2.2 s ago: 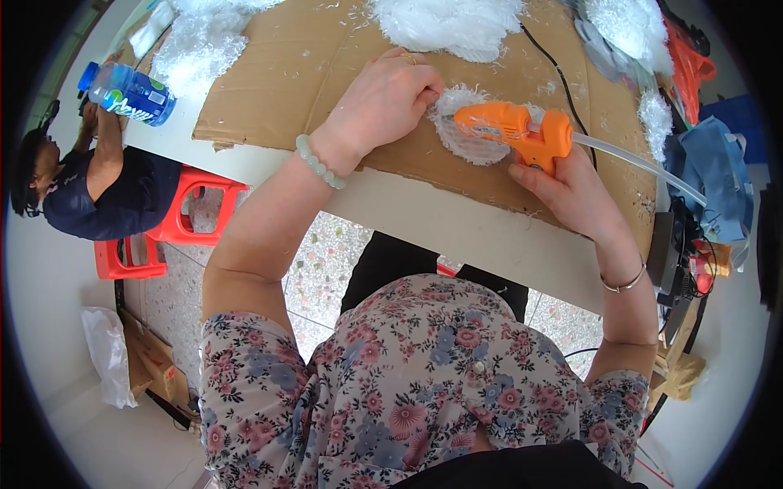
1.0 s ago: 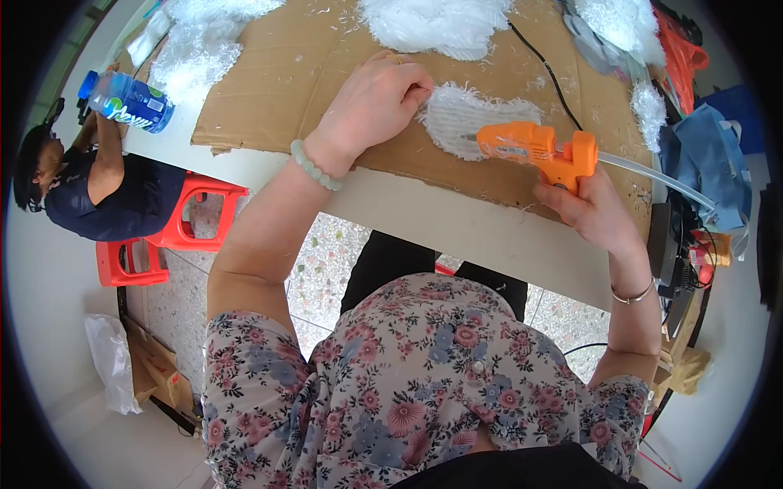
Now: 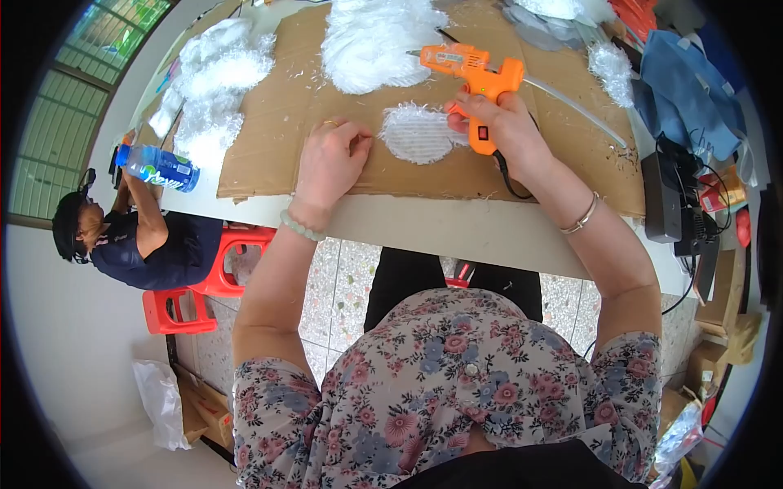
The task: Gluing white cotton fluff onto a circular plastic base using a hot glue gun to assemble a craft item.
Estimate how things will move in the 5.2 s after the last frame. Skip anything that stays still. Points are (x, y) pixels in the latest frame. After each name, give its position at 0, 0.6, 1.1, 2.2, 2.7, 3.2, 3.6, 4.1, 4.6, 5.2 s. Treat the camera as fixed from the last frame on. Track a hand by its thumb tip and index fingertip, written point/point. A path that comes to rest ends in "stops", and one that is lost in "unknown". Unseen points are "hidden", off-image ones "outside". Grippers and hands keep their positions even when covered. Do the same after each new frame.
orange hot glue gun: (478, 73) (477, 82) (474, 83) (524, 113) (521, 138) (519, 137) (520, 135) (509, 141) (498, 141) (517, 86)
left hand: (362, 139)/(365, 132) (372, 121)/(374, 116) (387, 145)/(387, 142) (366, 117)/(385, 106) (382, 124)/(401, 106) (392, 127)/(408, 112) (392, 127)/(408, 112) (391, 124)/(407, 110) (395, 124)/(409, 108) (399, 125)/(408, 117)
right hand: (461, 94)/(455, 95) (457, 99)/(450, 102) (453, 100)/(448, 102) (512, 145)/(505, 133) (514, 174)/(517, 159) (515, 167)/(520, 160) (517, 168)/(524, 161) (507, 175)/(514, 165) (496, 174)/(502, 160) (507, 109)/(497, 111)

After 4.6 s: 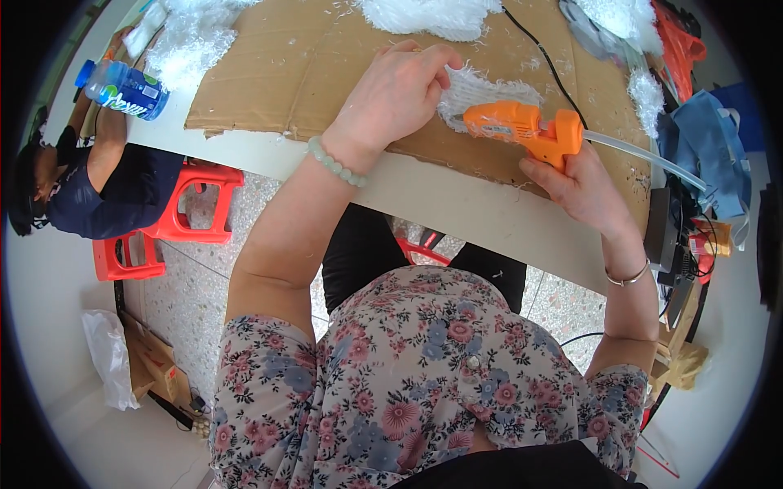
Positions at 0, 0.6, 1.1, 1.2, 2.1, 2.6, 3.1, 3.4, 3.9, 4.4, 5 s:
orange hot glue gun: (537, 131) (576, 88) (547, 66) (542, 62) (528, 62) (528, 64) (532, 58) (528, 63) stops
left hand: (430, 78)/(452, 66) (434, 81)/(446, 75) (450, 108)/(455, 89) (455, 125)/(460, 108) (429, 93)/(440, 87) (397, 49)/(397, 53) (414, 115)/(414, 100) (423, 99)/(426, 93) (393, 45)/(384, 46) (416, 90)/(413, 84) (406, 96)/(408, 93)
right hand: (527, 164)/(534, 151) (561, 105)/(546, 102) (529, 76)/(514, 67) (525, 72)/(509, 65) (510, 67)/(492, 68) (508, 71)/(496, 68) (514, 68)/(498, 64) (511, 70)/(496, 67) stops

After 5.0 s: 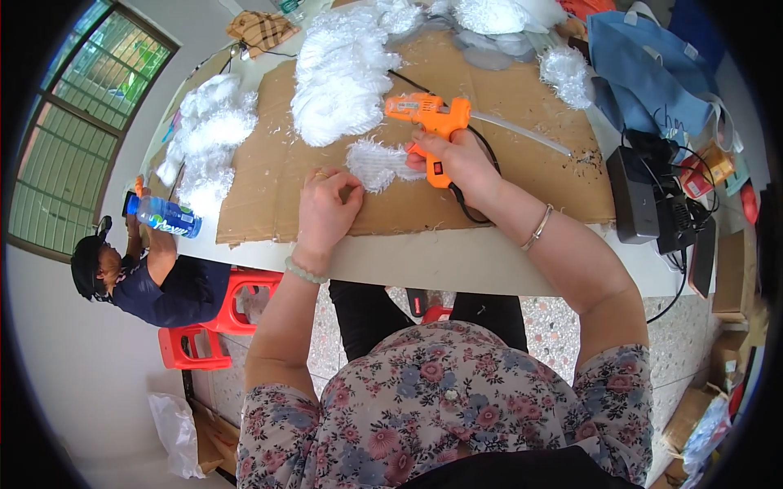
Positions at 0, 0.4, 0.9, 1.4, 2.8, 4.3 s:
orange hot glue gun: (434, 117) (430, 119) (438, 111) (436, 115) (494, 92) (518, 152)
left hand: (356, 188)/(355, 186) (364, 177)/(361, 174) (352, 171)/(350, 169) (368, 175)/(361, 179) (357, 124)/(360, 111) (411, 158)/(415, 149)
right hand: (416, 132)/(412, 137) (414, 135)/(411, 138) (422, 129)/(417, 132) (420, 132)/(416, 133) (482, 117)/(470, 120) (514, 189)/(515, 183)

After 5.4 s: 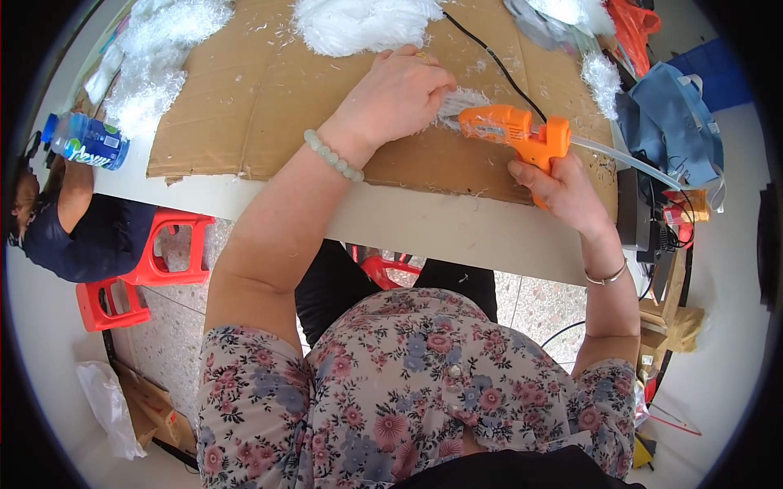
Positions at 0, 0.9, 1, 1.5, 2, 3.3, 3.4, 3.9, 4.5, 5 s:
orange hot glue gun: (527, 134) (578, 104) (567, 94) (526, 62) (549, 65) (484, 53) (484, 54) (478, 58) (487, 56) (488, 57)
white fluffy-edged ribbed fabric piece: (455, 105) (455, 105) (455, 105) (455, 105) (422, 88) (465, 105) (462, 106) stops
left hand: (436, 86)/(447, 88) (432, 76)/(443, 76) (429, 79)/(442, 75) (437, 122)/(442, 105) (465, 115)/(459, 107) (422, 114)/(423, 110) (417, 108)/(419, 106) (413, 107)/(412, 86) (412, 114)/(415, 101) (409, 100)/(409, 94)
right hand: (513, 166)/(520, 161) (566, 118)/(550, 118) (555, 104)/(536, 103) (510, 72)/(490, 74) (529, 67)/(510, 66) (470, 63)/(450, 63) (469, 64)/(451, 63) (468, 76)/(449, 68) (474, 66)/(455, 64) (474, 70)/(455, 67)

